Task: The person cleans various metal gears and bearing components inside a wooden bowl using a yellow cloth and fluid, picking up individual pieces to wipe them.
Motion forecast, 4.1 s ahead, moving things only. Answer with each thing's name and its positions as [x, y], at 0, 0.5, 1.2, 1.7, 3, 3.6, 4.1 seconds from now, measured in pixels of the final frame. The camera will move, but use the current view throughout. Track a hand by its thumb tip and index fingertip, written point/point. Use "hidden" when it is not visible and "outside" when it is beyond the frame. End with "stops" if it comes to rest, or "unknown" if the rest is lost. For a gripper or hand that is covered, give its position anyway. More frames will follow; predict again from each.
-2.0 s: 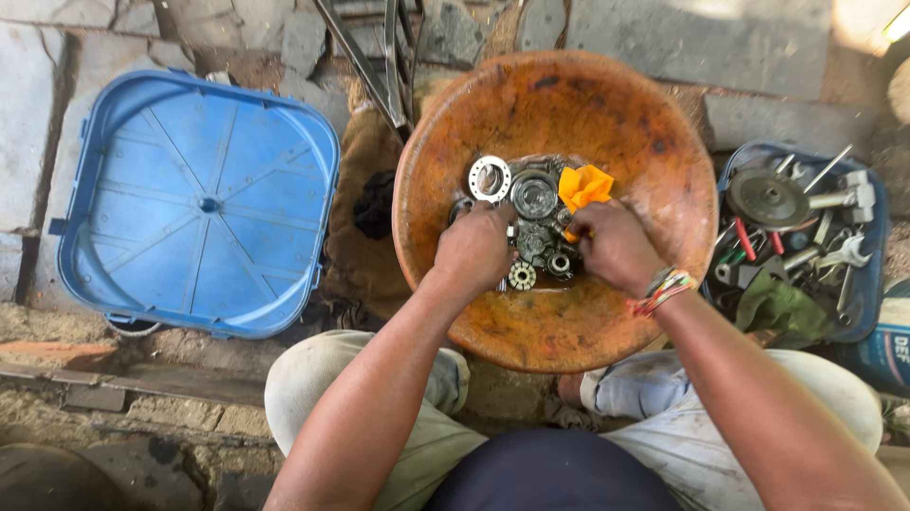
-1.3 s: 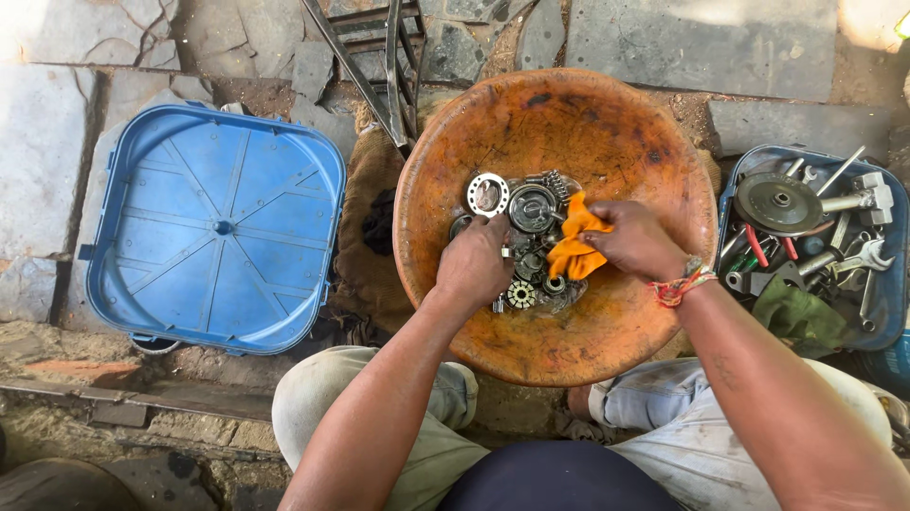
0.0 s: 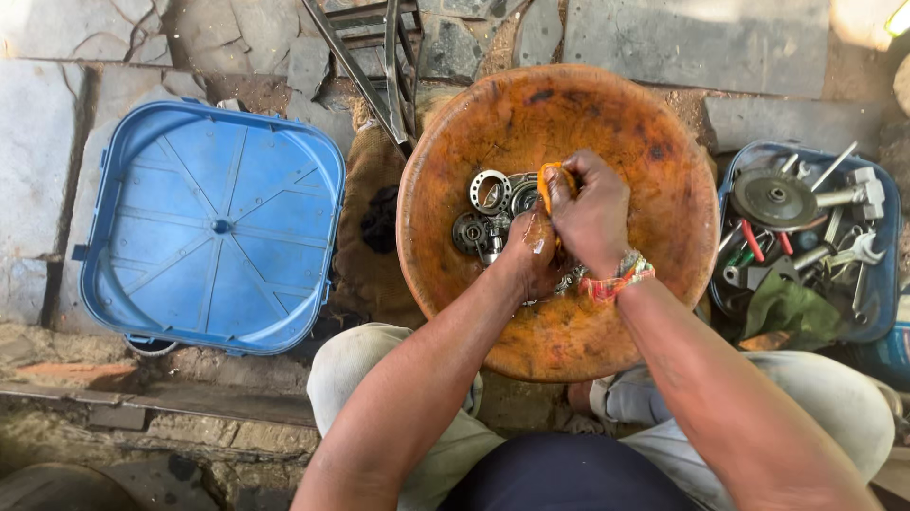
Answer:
yellow cloth: [553, 182] [570, 177] [582, 219] [611, 218] [579, 201] [597, 172] [597, 175]
left hand: [552, 198]/[578, 207] [508, 162]/[576, 174] [552, 195]/[551, 183] [602, 241]/[609, 194] [575, 223]/[557, 170] [602, 203]/[609, 183] [618, 206]/[610, 171]
right hand: [546, 170]/[555, 171] [574, 168]/[591, 168] [590, 199]/[576, 193] [652, 178]/[566, 174] [553, 236]/[545, 191] [574, 232]/[591, 187] [594, 221]/[609, 190]

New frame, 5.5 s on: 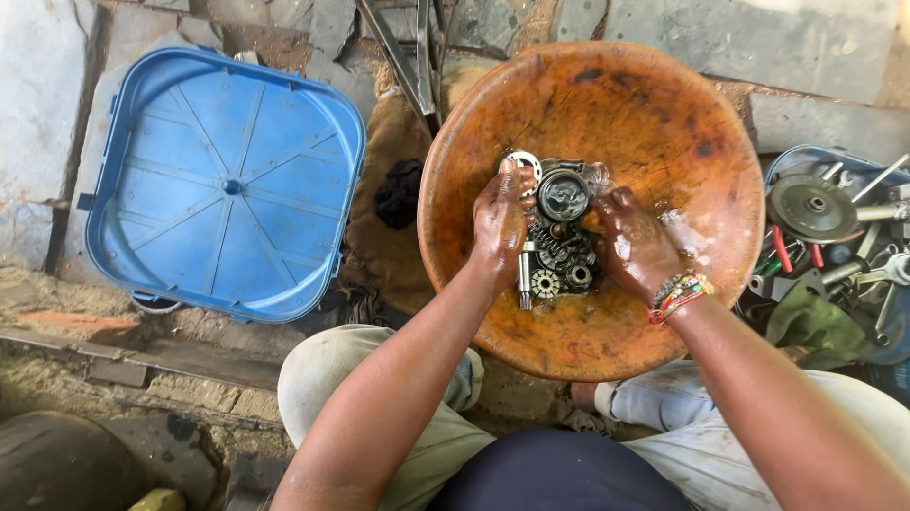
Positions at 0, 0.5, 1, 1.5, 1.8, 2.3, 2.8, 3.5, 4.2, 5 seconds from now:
yellow cloth: [593, 220] [545, 181] [580, 169] [613, 159] [556, 195] [597, 209] [600, 196] [558, 222] [535, 218] [605, 163]
left hand: [510, 164]/[532, 170] [571, 175]/[604, 197] [552, 160]/[596, 180] [548, 153]/[642, 176] [516, 140]/[544, 139] [485, 119]/[535, 121] [491, 132]/[565, 132] [518, 129]/[568, 142] [575, 260]/[584, 199] [587, 232]/[594, 192]
right hand: [609, 229]/[595, 195] [540, 209]/[544, 182] [577, 182]/[570, 176] [625, 174]/[613, 195] [560, 218]/[549, 194] [615, 215]/[598, 198] [588, 211]/[586, 196] [569, 224]/[570, 184] [566, 238]/[568, 225] [594, 163]/[609, 160]

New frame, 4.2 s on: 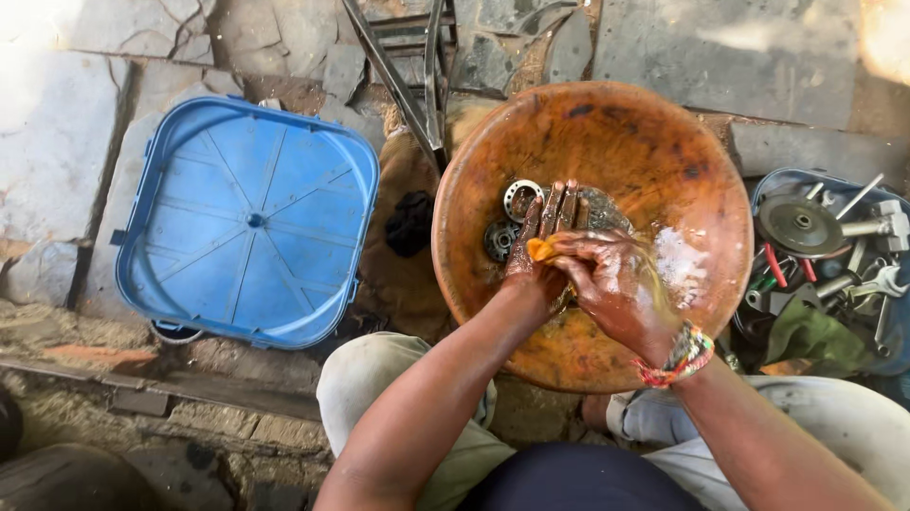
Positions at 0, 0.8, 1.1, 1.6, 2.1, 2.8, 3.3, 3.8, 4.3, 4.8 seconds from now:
yellow cloth: [542, 250] [601, 202] [608, 232] [597, 233] [607, 233] [607, 196] [567, 197] [591, 216] [590, 235] [565, 213]
perforated steel bearing ring: [523, 200] [523, 200] [523, 200] [523, 198] [518, 203] [628, 200] [605, 197] [587, 195] [572, 193] [555, 181]
left hand: [578, 289]/[584, 233] [588, 263]/[592, 227] [530, 218]/[528, 176] [526, 235]/[527, 216] [527, 226]/[524, 221] [596, 237]/[593, 226] [564, 218]/[571, 221] [531, 199]/[557, 207] [530, 191]/[557, 196] [521, 206]/[563, 189]
right hand: [570, 267]/[571, 256] [592, 202]/[605, 199] [599, 259]/[599, 238] [599, 252]/[598, 226] [600, 257]/[601, 229] [625, 231]/[626, 198] [584, 232]/[578, 208] [587, 219]/[578, 196] [576, 242]/[596, 228] [542, 220]/[551, 213]

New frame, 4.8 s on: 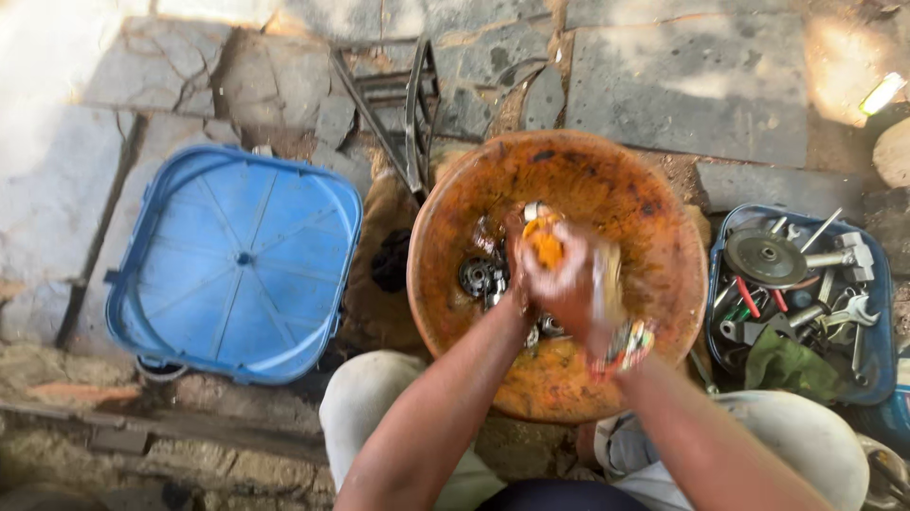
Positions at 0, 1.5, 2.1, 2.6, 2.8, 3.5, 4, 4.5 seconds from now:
yellow cloth: [543, 240] [561, 291] [567, 274] [578, 244] [612, 224] [558, 275] [566, 273] [605, 228]
perforated steel bearing ring: [537, 213] hidden hidden hidden [512, 235] stops
left hand: [511, 237]/[550, 221] [485, 181]/[527, 189] [500, 192]/[559, 194] [495, 196]/[558, 197] [505, 207]/[578, 212] [498, 204]/[575, 211] [573, 281]/[589, 222] [599, 266]/[605, 252]
right hand: [522, 247]/[531, 240] [567, 267]/[557, 262] [561, 253]/[563, 258] [572, 240]/[570, 243] [599, 210]/[604, 220] [550, 253]/[552, 262] [553, 271]/[543, 270] [583, 222]/[585, 226]

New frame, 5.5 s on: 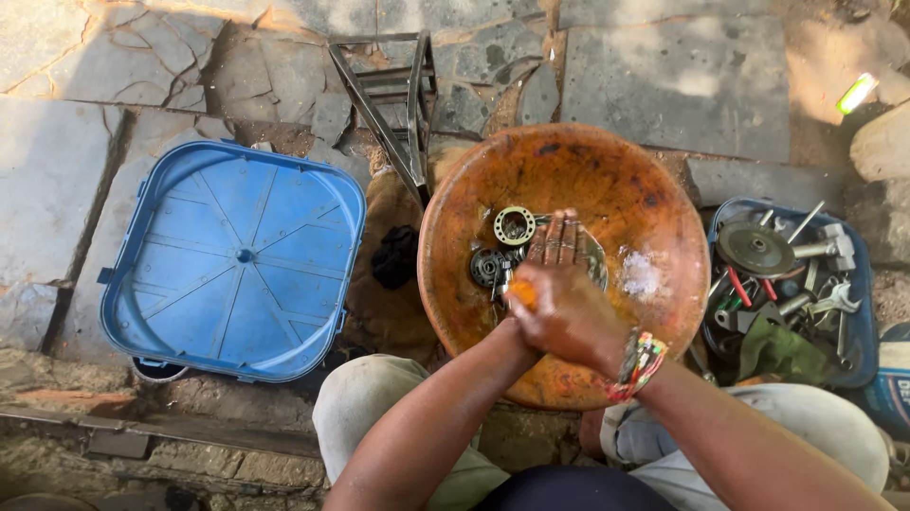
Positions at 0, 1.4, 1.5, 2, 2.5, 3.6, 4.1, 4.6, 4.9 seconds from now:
yellow cloth: [522, 292] [577, 210] [581, 204] [589, 228] [604, 223] [621, 257] [593, 247] hidden hidden
left hand: [571, 288]/[550, 263] [567, 234]/[548, 210] [582, 230]/[559, 198] [558, 214]/[564, 214] [590, 224]/[583, 188] [624, 270]/[628, 260] [606, 260]/[614, 258] [611, 270]/[617, 264] [580, 235]/[578, 234]
right hand: [527, 278]/[533, 275] [585, 248]/[576, 247] [609, 223]/[573, 229] [579, 221]/[537, 217] [582, 204]/[558, 197] [544, 277]/[530, 269] [538, 286]/[524, 275] [554, 282]/[542, 268] [549, 283]/[536, 265]

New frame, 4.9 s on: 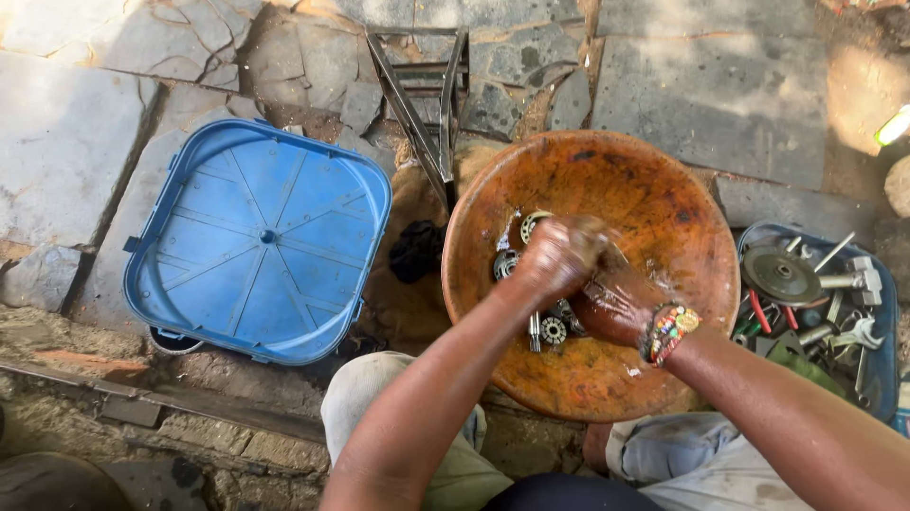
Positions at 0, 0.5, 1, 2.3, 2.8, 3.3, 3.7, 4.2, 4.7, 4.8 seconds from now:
yellow cloth: hidden hidden hidden hidden [618, 228] [594, 238] [587, 239] [583, 234] [569, 220] [580, 216]
perforated steel bearing ring: [536, 227] [536, 227] [536, 227] [572, 198] [592, 212] [593, 212] [593, 194] [575, 200] hidden hidden
left hand: [605, 243]/[603, 242] [579, 205]/[586, 214] [612, 252]/[627, 244] [556, 226]/[550, 221] [591, 255]/[568, 207] [598, 261]/[586, 226] [585, 265]/[565, 203] [552, 213]/[556, 205] [550, 219]/[562, 234] [557, 220]/[560, 229]
right hand: [571, 288]/[558, 269] [633, 229]/[596, 214] [653, 196]/[630, 186] [592, 282]/[583, 259] [618, 252]/[612, 217] [581, 239]/[588, 231] [584, 243]/[588, 230] [587, 275]/[584, 246] [590, 250]/[585, 220] [586, 244]/[583, 221]

